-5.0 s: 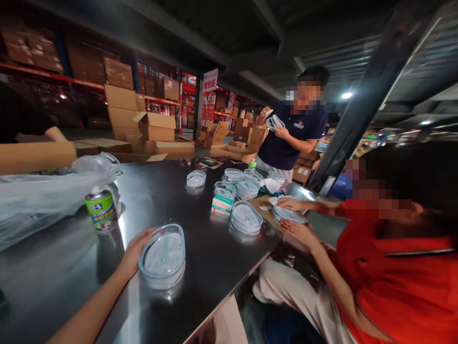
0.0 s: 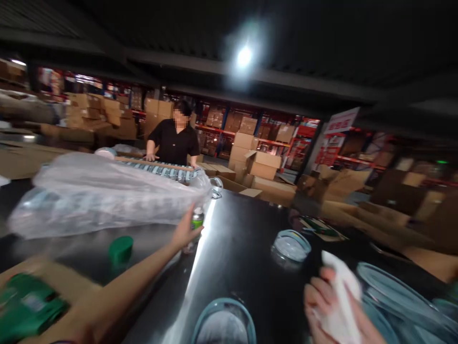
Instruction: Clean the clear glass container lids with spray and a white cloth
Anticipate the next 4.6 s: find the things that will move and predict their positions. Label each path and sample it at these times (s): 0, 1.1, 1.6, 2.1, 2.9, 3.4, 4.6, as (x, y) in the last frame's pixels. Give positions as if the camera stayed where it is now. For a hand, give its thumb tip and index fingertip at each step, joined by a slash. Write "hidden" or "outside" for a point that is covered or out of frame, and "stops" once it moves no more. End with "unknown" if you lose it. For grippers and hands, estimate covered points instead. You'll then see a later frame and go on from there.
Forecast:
white wiping cloth: (341, 294) (332, 314) (331, 289) outside outside outside outside
green spray can: (196, 224) (196, 243) (196, 244) (200, 245) (200, 310) (202, 310) (193, 307)
left hand: (202, 225)/(194, 203) (199, 242)/(198, 222) (201, 248)/(201, 222) (204, 251)/(205, 221) (188, 328)/(229, 321) (194, 339)/(235, 316) outside/(227, 323)
right hand: (337, 281)/(329, 272) (333, 288)/(326, 286) (315, 278)/(323, 272) outside/(289, 336) outside/(273, 333) outside/(264, 327) (257, 336)/(263, 327)

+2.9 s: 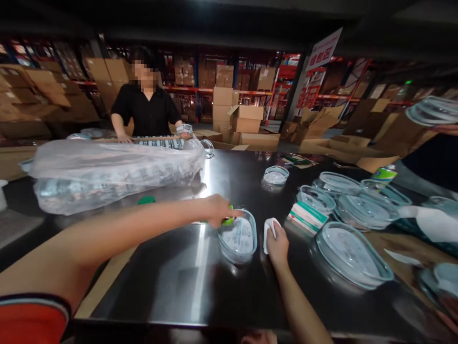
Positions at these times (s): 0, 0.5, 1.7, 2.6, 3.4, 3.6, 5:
white wiping cloth: (270, 231) (265, 229) (264, 229) (264, 229) (269, 231) (274, 232) (250, 231)
green spray can: (222, 217) (223, 217) (217, 217) (218, 217) (203, 185) (200, 182) (197, 182)
left hand: (217, 224)/(241, 217) (222, 228)/(244, 215) (229, 231)/(240, 220) (236, 224)/(238, 215) (209, 186)/(206, 177) (205, 183)/(200, 171) (231, 252)/(231, 211)
right hand: (268, 225)/(268, 221) (267, 228)/(263, 220) (259, 224)/(262, 220) (261, 225)/(262, 220) (267, 223)/(268, 220) (274, 225)/(272, 221) (252, 229)/(241, 230)

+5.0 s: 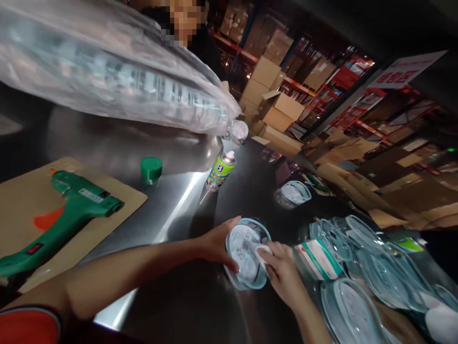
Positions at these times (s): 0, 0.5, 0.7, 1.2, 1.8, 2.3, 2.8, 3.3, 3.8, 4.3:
white wiping cloth: (262, 254) (249, 238) (253, 259) (239, 252) (243, 256) (264, 238) (261, 243) (242, 238) (260, 244) (246, 261)
right hand: (265, 253)/(250, 247) (258, 251)/(245, 245) (253, 258)/(239, 257) (250, 256)/(236, 251) (256, 255)/(241, 250) (267, 250)/(252, 244) (260, 247)/(247, 241) (254, 246)/(240, 241) (256, 253)/(242, 248) (260, 261)/(244, 255)

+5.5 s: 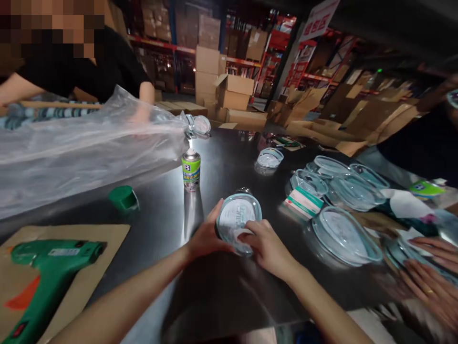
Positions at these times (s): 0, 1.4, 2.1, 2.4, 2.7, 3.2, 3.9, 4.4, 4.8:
clear oval glass container with teal-rimmed lid: (239, 223) (236, 227) (234, 225) (237, 230) (239, 231) (235, 233) (238, 232) (240, 235) (240, 235)
white wiping cloth: (242, 236) (229, 224) (225, 234) (245, 218) (253, 218) (236, 243) (230, 220) (244, 238) (245, 244)
left hand: (235, 251)/(221, 199) (233, 259)/(218, 201) (232, 259)/(214, 203) (230, 261)/(219, 204) (229, 261)/(220, 204) (229, 262)/(220, 205) (233, 264)/(223, 206) stops
right hand: (247, 241)/(236, 243) (230, 222)/(223, 219) (227, 235)/(223, 233) (247, 227)/(239, 226) (253, 230)/(242, 230) (245, 242)/(236, 246) (237, 228)/(231, 227) (245, 236)/(238, 238) (248, 245)/(241, 246)

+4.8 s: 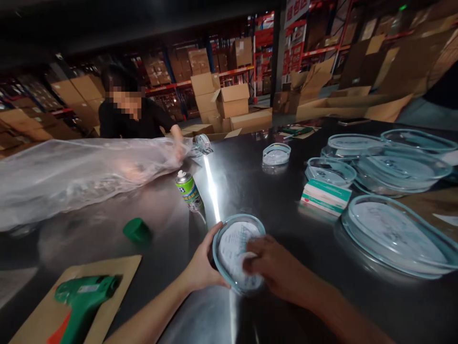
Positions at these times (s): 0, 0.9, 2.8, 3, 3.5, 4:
clear oval glass container with teal-rimmed lid: (240, 252) (224, 229) (204, 213) (204, 222) (200, 220) (215, 219)
white wiping cloth: (248, 262) (285, 246) (235, 188) (199, 219) (199, 223) (198, 212)
left hand: (231, 289)/(222, 222) (216, 268)/(201, 206) (188, 260)/(182, 170) (183, 272)/(195, 177) (178, 267)/(195, 177) (187, 272)/(203, 180)
right hand: (252, 263)/(243, 265) (279, 243)/(276, 239) (228, 193)/(230, 184) (210, 225)/(196, 235) (203, 223)/(200, 237) (196, 222)/(195, 230)

